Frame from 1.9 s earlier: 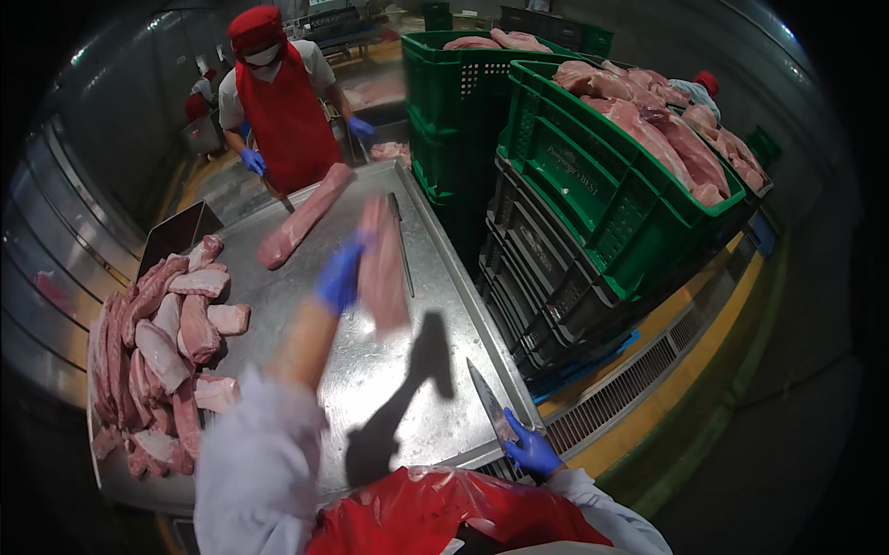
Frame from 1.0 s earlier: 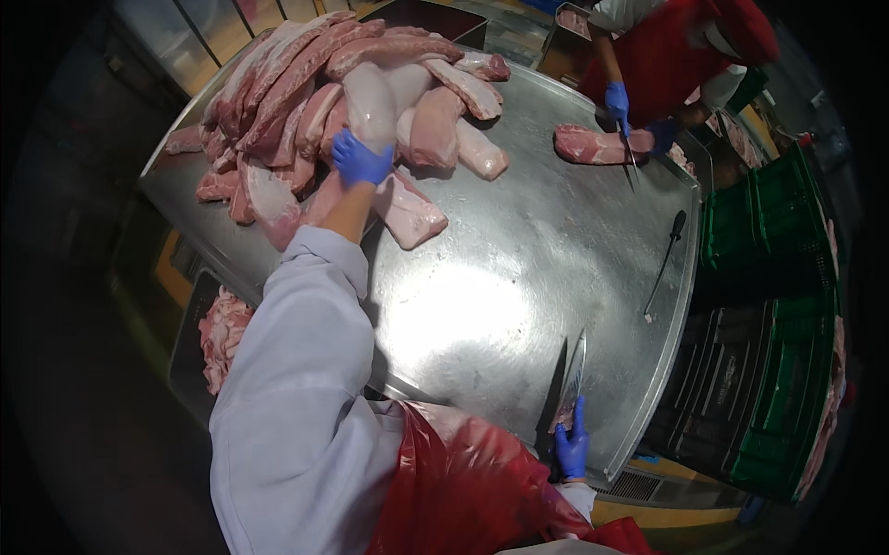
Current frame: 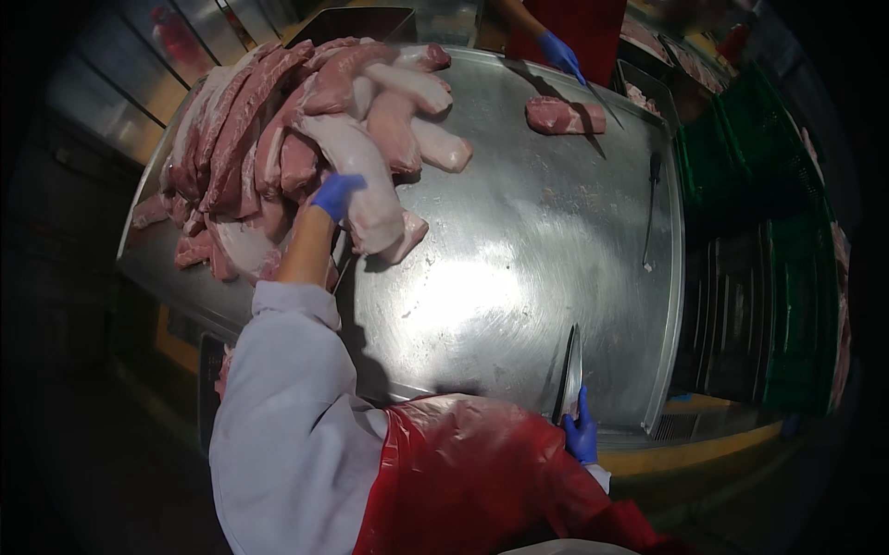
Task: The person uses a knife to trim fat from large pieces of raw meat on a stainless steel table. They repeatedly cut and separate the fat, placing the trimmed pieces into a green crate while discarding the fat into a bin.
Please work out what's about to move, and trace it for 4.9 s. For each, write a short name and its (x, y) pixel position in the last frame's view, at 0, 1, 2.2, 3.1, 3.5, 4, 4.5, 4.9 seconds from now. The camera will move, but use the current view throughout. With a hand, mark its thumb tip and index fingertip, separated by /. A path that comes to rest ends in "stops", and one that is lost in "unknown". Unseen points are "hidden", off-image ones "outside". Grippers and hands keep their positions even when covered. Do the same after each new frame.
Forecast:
large butcher knife: (572, 377) (567, 303) (523, 319) (492, 371) (477, 373) (421, 358) (409, 394) (541, 270)
long pork loin: (361, 180) (527, 320) (510, 315) (487, 316) stops
strip of fat: hidden hidden (505, 287) (488, 316) (482, 335) (447, 361) (312, 443) (297, 449)
left hand: (363, 180)/(366, 179) (509, 336)/(510, 308) (507, 278)/(500, 276) (511, 262)/(505, 271) (504, 272)/(499, 282) (419, 324)/(416, 311) (203, 518)/(206, 503) (241, 459)/(236, 456)
right hand: (568, 420)/(585, 388) (566, 333)/(588, 299) (535, 334)/(519, 303) (500, 384)/(492, 354) (482, 377)/(469, 347) (449, 377)/(432, 347) (431, 395)/(409, 364) (540, 289)/(546, 252)

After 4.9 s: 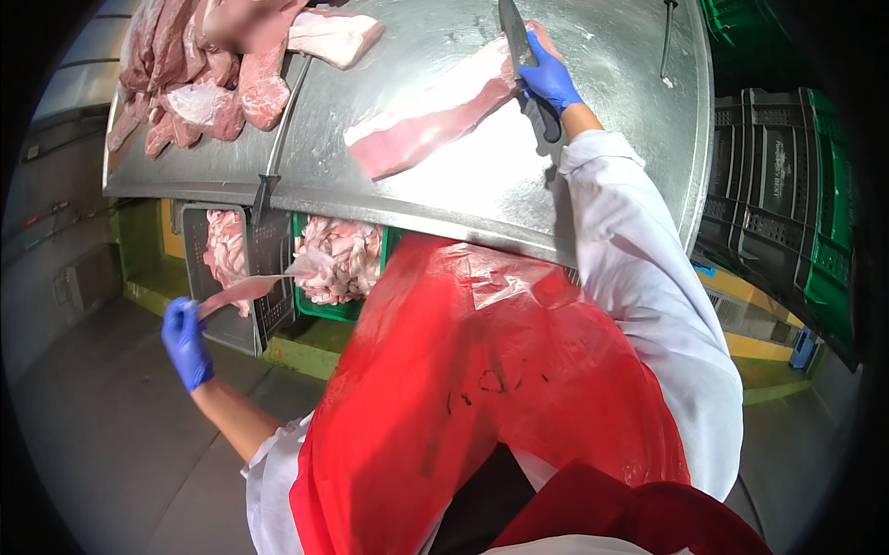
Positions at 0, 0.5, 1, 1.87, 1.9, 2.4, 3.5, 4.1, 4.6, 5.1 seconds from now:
large butcher knife: (524, 58) (502, 143) (560, 94) (461, 112) (458, 109) (426, 162) (482, 77) (467, 136) (572, 136) (541, 92)
long pork loin: (447, 107) (447, 107) (468, 95) (458, 101) (457, 101) (447, 105) (447, 105) (447, 105) (454, 101) (441, 97)
strip of fat: hidden hidden hidden (457, 66) (455, 67) (404, 70) (225, 284) hidden hidden hidden
left hand: (192, 309)/(188, 307) (324, 118)/(308, 98) (485, 67)/(465, 67) (477, 45)/(466, 48) (474, 43)/(465, 46) (422, 22)/(414, 35) (165, 307)/(160, 287) (253, 172)/(246, 173) (449, 131)/(441, 121) (437, 125)/(429, 115)
right hand: (524, 78)/(529, 41) (507, 161)/(519, 121) (544, 120)/(573, 90) (459, 125)/(468, 85) (457, 131)/(466, 90) (430, 172)/(435, 128) (492, 121)/(493, 78) (474, 173)/(479, 131) (563, 179)/(584, 138) (526, 116)/(552, 81)

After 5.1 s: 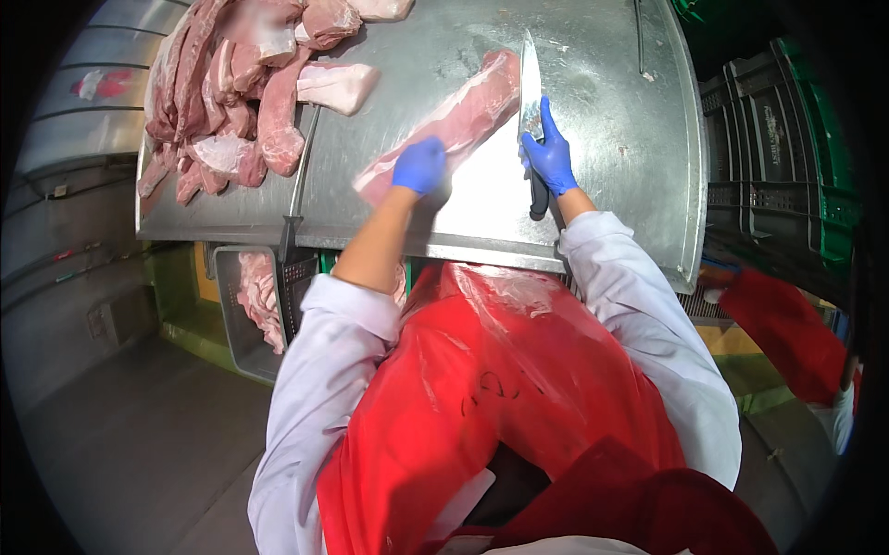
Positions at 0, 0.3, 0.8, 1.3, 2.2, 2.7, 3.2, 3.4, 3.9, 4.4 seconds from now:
large butcher knife: (532, 111) (527, 124) (454, 135) (418, 186) (495, 87) (539, 102) (596, 148) (594, 109) (518, 121) (503, 112)
long pork loin: (444, 129) (452, 125) (451, 136) (451, 140) (451, 140) (451, 140) (463, 129) (475, 125) (459, 140) (463, 131)
strip of fat: hidden hidden hidden (407, 132) (275, 300) hidden hidden hidden hidden hidden
left hand: (442, 155)/(435, 147) (451, 148)/(445, 141) (426, 121)/(421, 128) (414, 108)/(409, 111) (261, 322)/(260, 323) (310, 297)/(301, 278) (475, 91)/(459, 75) (490, 72)/(476, 71) (472, 60)/(467, 71) (483, 48)/(484, 53)
right hand: (522, 136)/(541, 99) (516, 142)/(544, 108) (455, 154)/(470, 115) (418, 195)/(425, 155) (492, 103)/(496, 68) (537, 115)/(538, 86) (594, 187)/(603, 140) (590, 135)/(606, 98) (521, 127)/(511, 96) (503, 119)/(502, 86)

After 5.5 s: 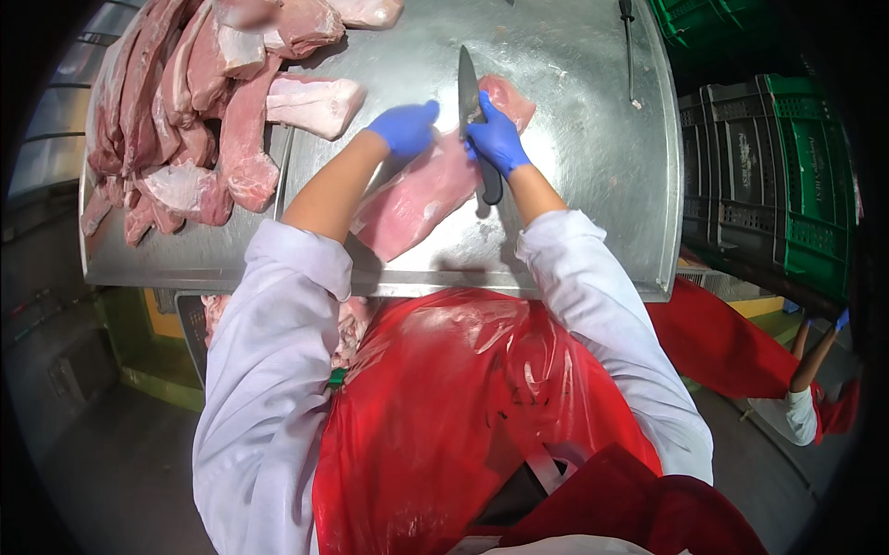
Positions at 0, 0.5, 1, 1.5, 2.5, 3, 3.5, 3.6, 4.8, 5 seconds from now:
large butcher knife: (472, 114) (442, 197) (423, 268) (384, 264) (524, 95) (529, 107) (488, 103) (528, 148) (508, 186) (503, 182)
long pork loin: (438, 178) (440, 176) (440, 176) (440, 176) (469, 187) (478, 177) (475, 178) (478, 176) (470, 186) (470, 186)
strip of fat: hidden (434, 153) (354, 217) (260, 341) hidden hidden hidden hidden hidden hidden
left hand: (428, 133)/(429, 120) (443, 136)/(447, 121) (376, 153)/(384, 135) (234, 361)/(227, 348) (443, 211)/(437, 210) (487, 111)/(482, 117) (469, 111)/(468, 117) (471, 110)/(468, 115) (461, 96)/(463, 96) (462, 95)/(466, 92)
right hand: (467, 135)/(476, 99) (440, 202)/(441, 162) (435, 277)/(420, 234) (411, 284)/(382, 247) (517, 107)/(538, 76) (525, 125)/(543, 91) (495, 108)/(494, 72) (529, 145)/(513, 114) (511, 183)/(491, 150) (509, 187)/(490, 155)

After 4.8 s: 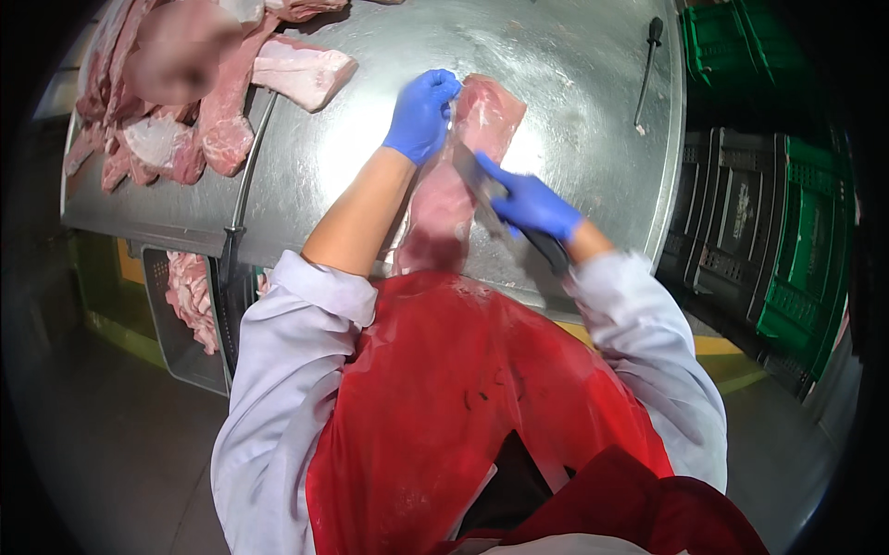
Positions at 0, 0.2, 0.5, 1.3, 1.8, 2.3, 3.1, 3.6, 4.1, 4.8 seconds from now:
large butcher knife: (486, 191) (481, 186) (479, 224) (369, 269) (451, 150) (454, 212) (618, 297) (628, 300) (633, 282) (622, 293)
long pork loin: (453, 173) (453, 173) (453, 173) (453, 173) (453, 173) (480, 154) (776, 92) hidden hidden hidden
strip of fat: (451, 122) (466, 122) (441, 120) (187, 328) (278, 340) hidden hidden hidden hidden hidden
cut half of pork loin: hidden hidden hidden hidden hidden (414, 165) (583, 219) (595, 228) (772, 290) hidden
left hand: (459, 89)/(461, 89) (459, 88)/(463, 86) (420, 67)/(424, 72) (104, 404)/(108, 407) (233, 342)/(212, 340) (396, 166)/(382, 134) unknown
right hand: (490, 189)/(477, 150) (486, 193)/(475, 155) (490, 235)/(475, 190) (385, 274)/(349, 236) (459, 171)/(449, 126) (469, 251)/(462, 204) (597, 329)/(626, 305) (614, 330)/(636, 306) (620, 317)/(640, 291) (608, 328)/(628, 303)

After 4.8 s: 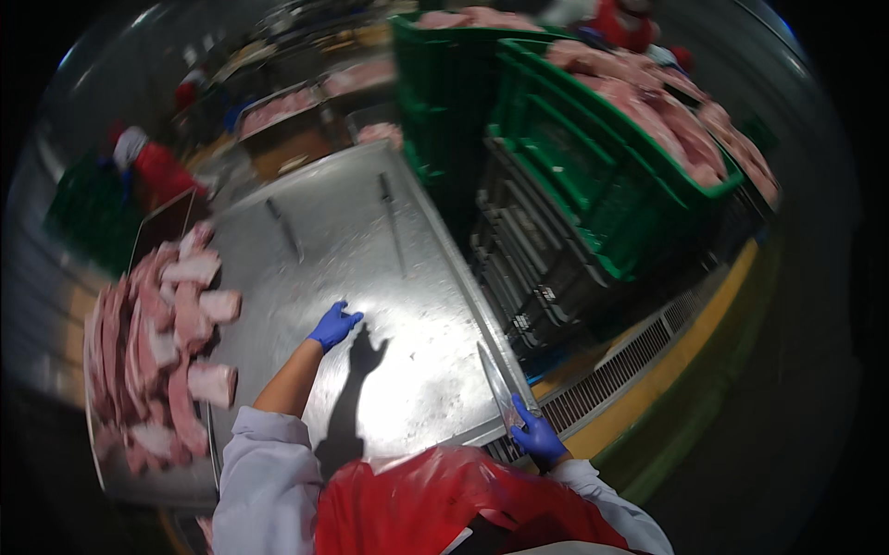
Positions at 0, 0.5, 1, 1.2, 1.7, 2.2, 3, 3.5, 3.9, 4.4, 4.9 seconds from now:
large butcher knife: (501, 395) (397, 388) (403, 426) (392, 426) (414, 425) (484, 409) (516, 377) (418, 327) (410, 324) (447, 421) (450, 348)
long pork loin with fat cap: (153, 291) (153, 291) (162, 288) (158, 291) (169, 317) (336, 397) (387, 359) (368, 370) (360, 371) (362, 378) (371, 375)
left hand: (364, 312)/(346, 299) (198, 358)/(176, 363) (169, 299)/(166, 310) (158, 302)/(165, 300) (173, 341)/(175, 333) (313, 408)/(306, 385) (391, 374)/(381, 334) (349, 378)/(343, 369) (350, 374)/(346, 366) (350, 369)/(343, 364) (407, 354)/(394, 352)
right hand: (514, 430)/(518, 397) (426, 416)/(410, 382) (411, 463)/(414, 428) (403, 458)/(407, 424) (414, 463)/(426, 430) (482, 439)/(494, 405) (510, 405)/(524, 379) (431, 356)/(430, 322) (425, 353)/(421, 323) (464, 438)/(458, 402) (445, 361)/(460, 327)

